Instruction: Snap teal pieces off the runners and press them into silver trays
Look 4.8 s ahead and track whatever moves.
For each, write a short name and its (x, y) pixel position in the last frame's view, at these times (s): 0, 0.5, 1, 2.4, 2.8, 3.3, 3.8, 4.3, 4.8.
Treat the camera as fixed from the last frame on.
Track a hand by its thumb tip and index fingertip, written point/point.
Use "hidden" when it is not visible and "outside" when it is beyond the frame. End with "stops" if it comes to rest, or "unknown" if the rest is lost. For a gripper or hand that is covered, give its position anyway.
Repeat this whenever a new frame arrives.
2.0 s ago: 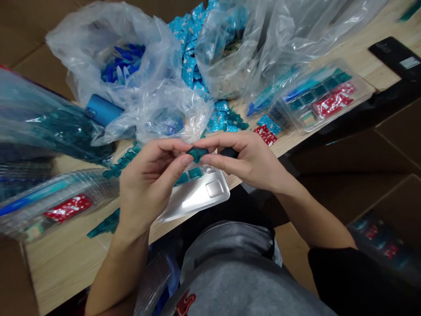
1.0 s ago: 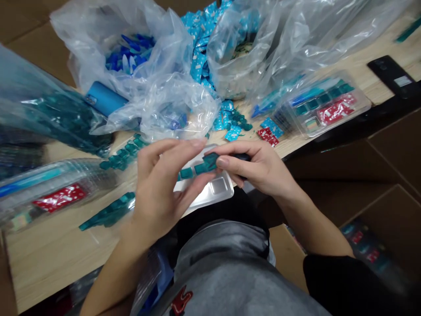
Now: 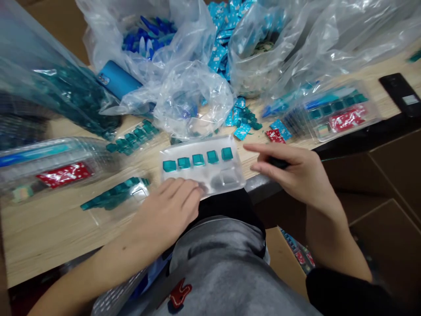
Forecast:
clear silvery blister tray: (201, 168) (162, 178) (131, 138) (130, 142) stops
handful of teal pieces: (276, 162) (263, 180) (246, 162) (233, 162) (236, 161) (216, 170) (220, 173) (213, 167) (206, 175)
small teal square piece: (227, 154) (192, 152) hidden hidden hidden hidden hidden hidden hidden
small teal square piece: hidden hidden hidden hidden hidden hidden hidden (180, 163) (171, 174)
left hand: (194, 196)/(199, 198) (151, 202)/(168, 186) (140, 147)/(139, 139) (164, 165)/(173, 158) (166, 175)/(176, 163) (185, 173)/(191, 155) (190, 172)/(203, 171) (172, 165)/(168, 161) (177, 179)/(177, 177)
right hand: (247, 165)/(237, 148) (235, 183)/(221, 168) (237, 126)/(228, 140) (217, 136)/(215, 135) (219, 134)/(219, 135) (202, 138)/(189, 138) (205, 137)/(192, 140) (190, 164)/(177, 153) (179, 179)/(165, 163)

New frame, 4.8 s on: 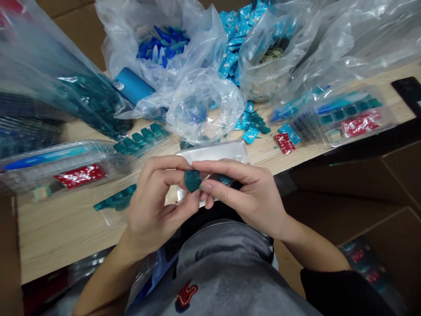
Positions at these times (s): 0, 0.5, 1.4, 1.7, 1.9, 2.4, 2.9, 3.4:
small teal square piece: (192, 180) (199, 175) (206, 183) (208, 185) (197, 169) (197, 166) (197, 168) (197, 170)
small teal square piece: hidden hidden hidden hidden hidden hidden (229, 167) (214, 157)
left hand: (194, 184)/(196, 182) (195, 185)/(198, 178) (161, 203)/(163, 202) (175, 207)/(179, 208) (168, 191)/(174, 191) (197, 211)/(196, 216) (224, 172)/(237, 158) (187, 163)/(198, 148)

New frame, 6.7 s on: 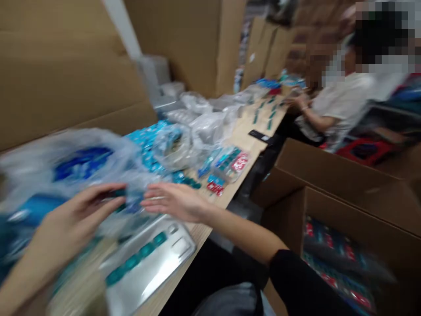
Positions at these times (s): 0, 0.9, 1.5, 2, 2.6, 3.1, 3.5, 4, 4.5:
clear silvery blister tray: (149, 265) (149, 265) (149, 265) (149, 265) (149, 265) (138, 255) (144, 255) (141, 267) (125, 292)
small teal square piece: (115, 276) (115, 276) (115, 276) (115, 276) (115, 276) (107, 272) (112, 271) (94, 295) (88, 289)
small teal square piece: (132, 262) (132, 262) (132, 262) (132, 262) (132, 262) (124, 259) (129, 257) (119, 275) (111, 279)
small teal square piece: (146, 250) (146, 250) (146, 250) (146, 250) (146, 250) (138, 247) (143, 246) (139, 259) (130, 269)
small teal square piece: hidden (118, 242) (160, 227) (163, 226) (166, 229) (150, 233) (160, 229) (165, 235) (155, 258)
small teal square piece: hidden hidden hidden hidden hidden (175, 198) (175, 200) (168, 211) (152, 222)
right hand: (149, 188)/(145, 193) (124, 243)/(117, 234) (167, 223)/(160, 227) (163, 227)/(165, 231) (166, 229)/(170, 235) (172, 202)/(164, 190) (171, 202)/(168, 197) (166, 213)/(163, 207) (152, 226)/(151, 216)

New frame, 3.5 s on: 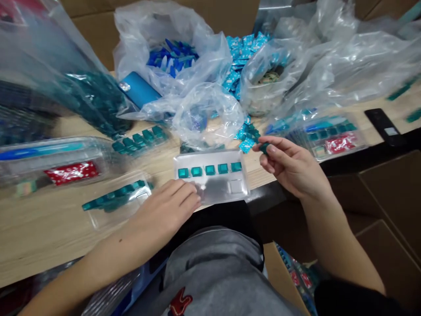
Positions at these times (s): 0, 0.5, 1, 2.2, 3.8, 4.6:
clear silvery blister tray: (211, 178) (207, 186) (192, 195) (134, 143) (144, 145) (144, 145)
small teal square piece: (184, 173) (170, 181) (167, 174) hidden hidden hidden
small teal square piece: (197, 171) (188, 180) (181, 178) hidden hidden hidden
small teal square piece: (210, 170) (204, 178) (195, 180) hidden hidden hidden
small teal square piece: (236, 167) (236, 175) (221, 188) hidden hidden hidden
small teal square piece: (264, 147) (255, 155) (239, 157) (182, 173) stops
left hand: (199, 203)/(195, 208) (186, 221)/(190, 229) (180, 218)/(183, 219) (138, 152)/(147, 156) (222, 132)/(217, 134) (206, 102)/(210, 100)
right hand: (262, 147)/(257, 139) (257, 156)/(248, 147) (242, 160)/(238, 150) (180, 179)/(178, 177) (234, 135)/(230, 122) (209, 96)/(204, 96)

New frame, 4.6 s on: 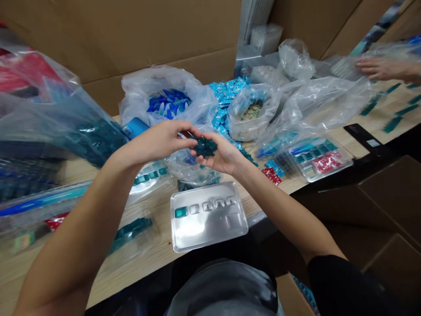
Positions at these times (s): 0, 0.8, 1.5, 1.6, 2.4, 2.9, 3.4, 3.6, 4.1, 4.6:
handful of teal pieces: (205, 147) (227, 176) (225, 193) (222, 200) (223, 218) (226, 212) (227, 212) (228, 214) (226, 220) (246, 201)
small teal square piece: hidden (165, 204) (194, 210) (193, 211) (193, 211) (193, 211) (193, 211) hidden hidden hidden
small teal square piece: hidden hidden hidden hidden (209, 203) (205, 201) (206, 198) (204, 201) (199, 207) (198, 193)
left hand: (196, 143)/(200, 139) (167, 202)/(169, 196) (199, 218)/(202, 207) (199, 211)/(204, 193) (212, 216)/(220, 194) (202, 208)/(218, 186) (202, 207)/(207, 202) (198, 207)/(200, 207) (194, 207)/(202, 200) (197, 198)/(203, 189)
right hand: (200, 136)/(195, 138) (218, 164)/(207, 169) (216, 178)/(205, 183) (212, 187)/(205, 196) (212, 196)/(208, 229) (204, 211)/(201, 219) (212, 204)/(207, 215) (214, 205)/(209, 218) (212, 211)/(205, 222) (227, 195)/(223, 202)

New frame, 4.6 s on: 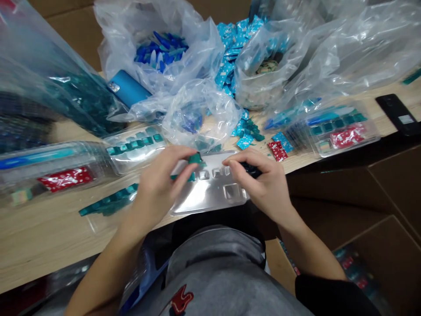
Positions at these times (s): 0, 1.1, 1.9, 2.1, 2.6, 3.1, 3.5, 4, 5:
handful of teal pieces: (250, 169) (236, 176) (249, 180) (248, 183) (244, 179) (248, 178) (263, 163) (246, 176) (243, 162)
small teal square piece: (195, 159) (208, 176) hidden hidden hidden hidden hidden hidden hidden
small teal square piece: hidden hidden (215, 174) (214, 178) (209, 183) (217, 177) (221, 164) (220, 173) (223, 174)
left hand: (193, 164)/(200, 155) (202, 173)/(212, 159) (199, 177)/(208, 175) (213, 181)/(207, 179) (221, 192)/(220, 178) (234, 183)/(207, 178) (231, 168)/(227, 163) (222, 164)/(224, 157) (240, 178)/(243, 159)
right hand: (229, 163)/(223, 170) (231, 145)/(204, 157) (225, 166)/(229, 174) (231, 163)/(231, 175) (216, 180)/(214, 176) (222, 179)/(220, 176) (236, 162)/(234, 156) (229, 174)/(219, 164) (237, 127)/(216, 145)

